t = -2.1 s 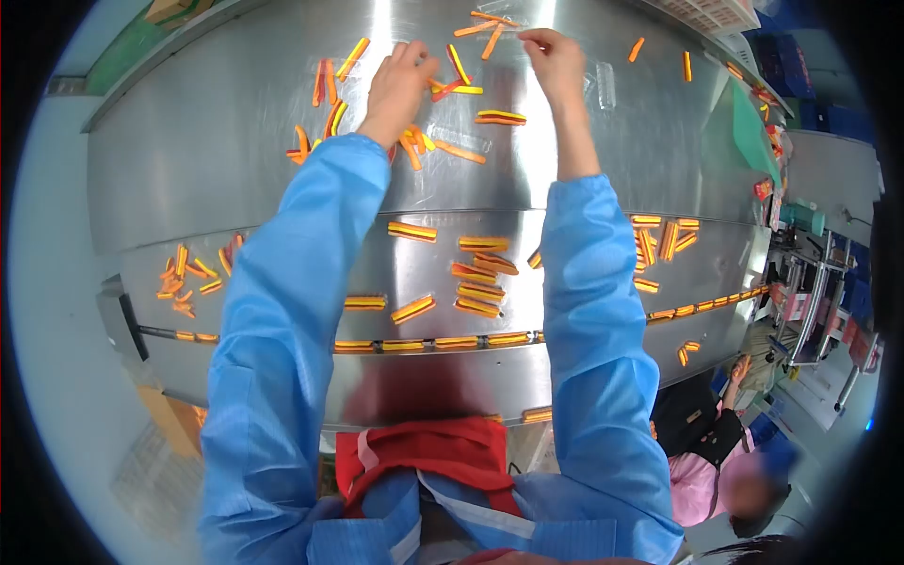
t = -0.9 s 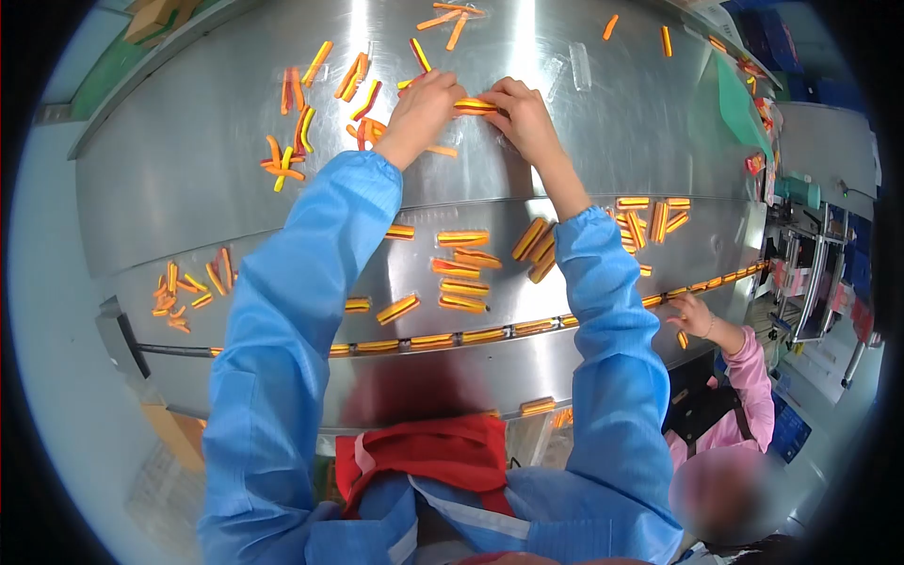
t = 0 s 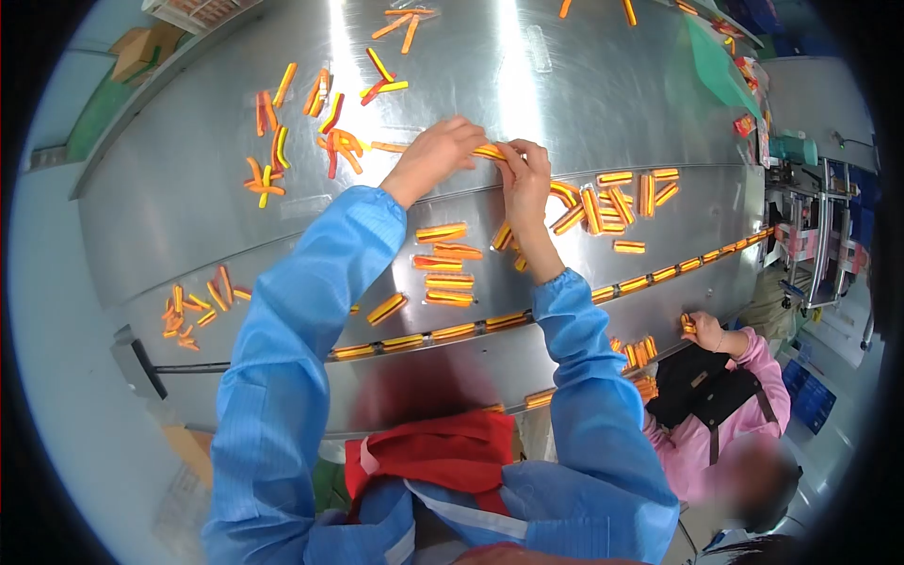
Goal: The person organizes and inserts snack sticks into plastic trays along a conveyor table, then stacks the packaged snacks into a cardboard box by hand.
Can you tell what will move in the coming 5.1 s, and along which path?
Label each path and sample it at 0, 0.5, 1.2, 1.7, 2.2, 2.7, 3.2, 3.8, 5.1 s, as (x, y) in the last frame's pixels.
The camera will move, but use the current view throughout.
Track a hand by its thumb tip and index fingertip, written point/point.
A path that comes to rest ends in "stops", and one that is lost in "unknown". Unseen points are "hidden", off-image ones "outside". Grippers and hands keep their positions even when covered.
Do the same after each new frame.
clear tray of snack sticks: (489, 151) (497, 213) (455, 323) (464, 407) (418, 400) (381, 345) hidden hidden hidden
left hand: (470, 155)/(483, 139) (482, 217)/(486, 219) (322, 455)/(324, 450) (240, 430)/(238, 422) (258, 420)/(254, 412) (247, 436)/(245, 432) (222, 483)/(219, 480) (224, 428)/(215, 420) (226, 432)/(221, 424)
right hand: (497, 162)/(499, 143) (505, 238)/(494, 212) (443, 327)/(439, 318) (450, 403)/(458, 398) (409, 400)/(412, 395) (385, 348)/(386, 343) (289, 389)/(282, 382) (273, 416)/(266, 406) (257, 408)/(249, 401)

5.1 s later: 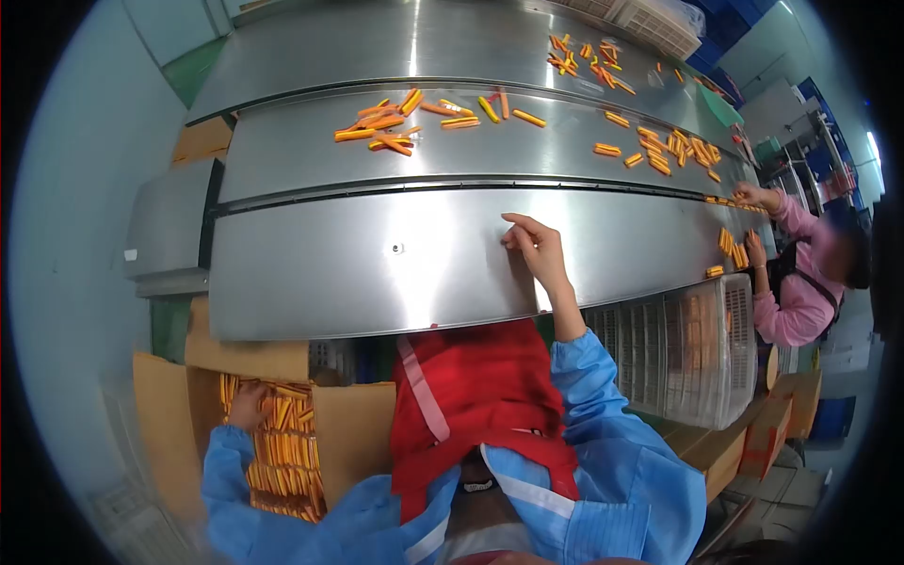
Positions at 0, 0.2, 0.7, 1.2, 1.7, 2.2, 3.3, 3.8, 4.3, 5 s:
clear tray of snack sticks: hidden hidden hidden hidden (511, 167) (688, 154) stops
clear tray of snack sticks: hidden hidden hidden hidden hidden (536, 177) (676, 168) stops
clear tray of snack sticks: hidden hidden hidden hidden hidden hidden (495, 216) (508, 203) (642, 156) (642, 156)
clear tray of snack sticks: hidden hidden hidden hidden hidden (484, 238) hidden (464, 243) (438, 219) (481, 176)
clear tray of snack sticks: hidden hidden hidden hidden hidden hidden hidden (464, 263) (456, 266) (532, 182)
clear tray of snack sticks: hidden hidden hidden hidden hidden (480, 280) (480, 280) (480, 280) (480, 280) (552, 199)
left hand: (271, 410)/(268, 394) (270, 411)/(270, 399) (212, 409)/(213, 405) (378, 270)/(373, 259) (515, 228)/(526, 213) (457, 197)/(461, 193) (449, 213)/(440, 220) (461, 265)/(470, 251) (430, 242)/(436, 227) (445, 225)/(463, 201)
right hand: (516, 229)/(503, 218) (512, 231)/(499, 221) (511, 227)/(499, 217) (505, 224)/(493, 214) (537, 231)/(532, 221) (508, 223)/(498, 205) (492, 242)/(484, 228) (509, 228)/(501, 216) (498, 256)/(488, 250) (571, 207)/(563, 193)

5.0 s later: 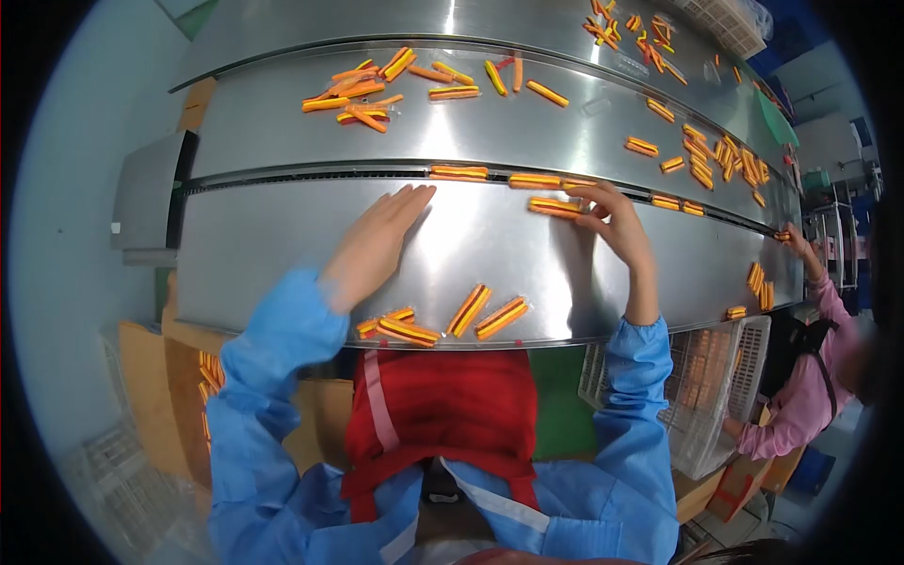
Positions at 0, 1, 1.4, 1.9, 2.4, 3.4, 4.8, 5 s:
clear tray of snack sticks: (555, 208) (508, 177) (508, 177) (508, 177) hidden hidden hidden hidden
clear tray of snack sticks: (407, 331) (380, 250) (443, 167) (549, 180) hidden hidden hidden hidden
clear tray of snack sticks: (384, 322) (384, 322) (384, 322) (396, 326) (401, 168) hidden hidden hidden
clear tray of snack sticks: (469, 311) (469, 311) (516, 235) (482, 173) (482, 173) hidden hidden hidden
clear tray of snack sticks: (501, 318) (501, 318) (501, 318) (499, 308) (467, 174) hidden hidden hidden
left hand: (405, 233)/(431, 205) (370, 272)/(374, 260) (425, 193)/(433, 183) (377, 339)/(397, 317) (396, 200)/(402, 181) (253, 435)/(214, 417) (248, 412)/(235, 392) (232, 417)/(222, 403)
right hand: (579, 221)/(572, 201) (575, 245)/(569, 220) (531, 247)/(520, 234) (506, 306)/(491, 296) (494, 195)/(482, 172) (628, 287)/(630, 261) (542, 244)/(537, 221) (554, 249)/(547, 226)

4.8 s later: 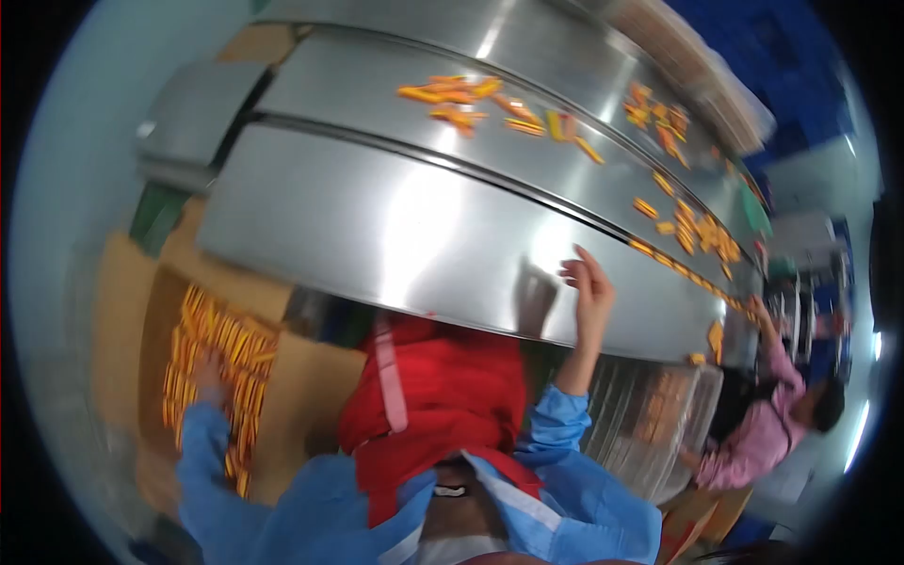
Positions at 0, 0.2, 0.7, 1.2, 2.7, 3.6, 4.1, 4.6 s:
clear tray of snack sticks: hidden hidden hidden (601, 248) (696, 255) stops
clear tray of snack sticks: hidden hidden hidden hidden (475, 257) (534, 211) (624, 207) (624, 207)
clear tray of snack sticks: hidden hidden hidden hidden (503, 299) (503, 299) (546, 223) (567, 196)
clear tray of snack sticks: hidden hidden hidden hidden (518, 311) (518, 311) (533, 239) (523, 216)
left hand: (227, 377)/(217, 353) (210, 379)/(204, 360) (195, 329)/(196, 307) (530, 298)/(549, 248) (408, 278)/(416, 257) (470, 232)/(488, 218) (505, 275)/(534, 261) (413, 283)/(435, 272)
right hand: (580, 264)/(578, 247) (586, 270)/(583, 252) (596, 278)/(596, 261) (543, 273)/(545, 247) (510, 249)/(504, 228) (543, 289)/(527, 275) (538, 245)/(534, 220) (522, 221)/(524, 194)

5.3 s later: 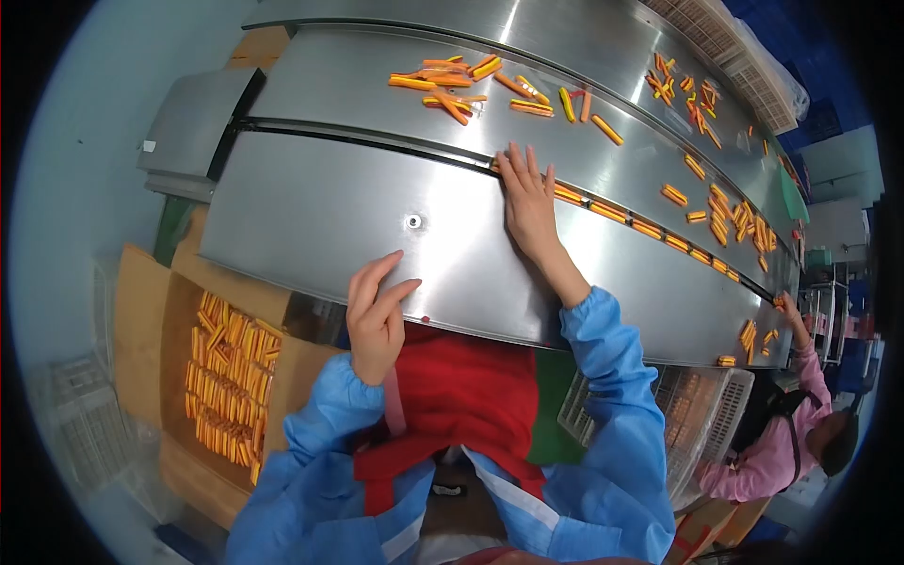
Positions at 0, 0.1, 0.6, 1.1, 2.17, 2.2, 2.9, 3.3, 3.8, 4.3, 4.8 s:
clear tray of snack sticks: hidden hidden hidden hidden hidden hidden hidden (534, 214) (576, 184) (689, 226) (689, 226)
clear tray of snack sticks: hidden hidden hidden hidden hidden hidden hidden (509, 220) (508, 220) (564, 180) (670, 213)
clear tray of snack sticks: hidden hidden hidden hidden hidden hidden hidden (527, 245) (548, 232) (535, 231) (555, 171)
left hand: (385, 299)/(410, 285) (367, 305)/(392, 291) (193, 376)/(179, 366) (209, 368)/(181, 356) (218, 436)/(197, 411) (216, 434)/(197, 410) (471, 264)/(481, 223) (488, 259)/(501, 218) (459, 226)/(473, 215) (451, 245)/(460, 233) (508, 183)/(512, 172)
right hand: (506, 196)/(500, 161) (512, 199)/(505, 162) (628, 223)/(633, 199) (594, 205)/(590, 181) (582, 203)/(580, 180) (582, 203)/(581, 180) (507, 242)/(493, 205) (539, 234)/(526, 203) (563, 194)/(560, 177) (562, 189)/(561, 174) (538, 293)/(532, 279)

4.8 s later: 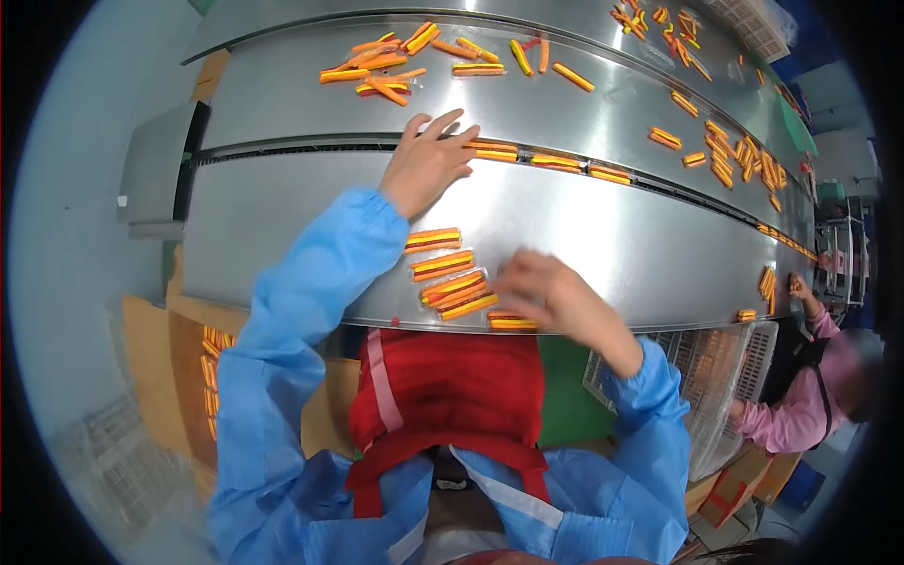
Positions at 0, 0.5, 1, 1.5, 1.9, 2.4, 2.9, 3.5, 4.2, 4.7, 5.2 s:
clear tray of snack sticks: (490, 150) (581, 167) (687, 199) (687, 199) (687, 199) (687, 199) hidden hidden hidden hidden hidden
clear tray of snack sticks: (514, 321) (517, 153) (650, 190) (650, 190) (650, 190) (650, 190) hidden hidden hidden hidden hidden
clear tray of snack sticks: (432, 240) (437, 232) (479, 149) (537, 158) (581, 166) (581, 166) hidden hidden hidden hidden hidden
clear tray of snack sticks: (453, 290) (453, 290) (469, 280) (496, 145) (517, 154) hidden hidden hidden hidden hidden hidden
clear tray of snack sticks: (442, 266) (442, 266) (467, 253) (496, 230) (530, 204) (506, 151) (565, 163) hidden hidden hidden hidden
clear tray of snack sticks: (468, 305) (468, 305) (468, 305) (492, 290) (408, 267) (440, 146) hidden hidden hidden hidden hidden
clear tray of snack sticks: hidden hidden hidden (514, 258) (514, 258) (514, 258) (450, 144) hidden hidden hidden hidden
left hand: (466, 168)/(469, 154) (416, 251)/(421, 240) (441, 166)/(455, 149) (478, 324)/(490, 308) (395, 283)/(408, 266) (415, 170)/(428, 147) (267, 294)/(274, 268) (196, 438)/(187, 427) (240, 437)/(221, 435) (261, 465)/(227, 439) (253, 461)/(231, 440)
right hand: (516, 291)/(506, 276) (531, 150)/(527, 143) (484, 293)/(473, 268) (503, 156)/(497, 136) (536, 220)/(526, 205) (523, 188)/(517, 176) (461, 168)/(451, 143) (574, 164)/(569, 130) (600, 183)/(596, 155) (605, 184)/(601, 155) (604, 196)/(600, 167)

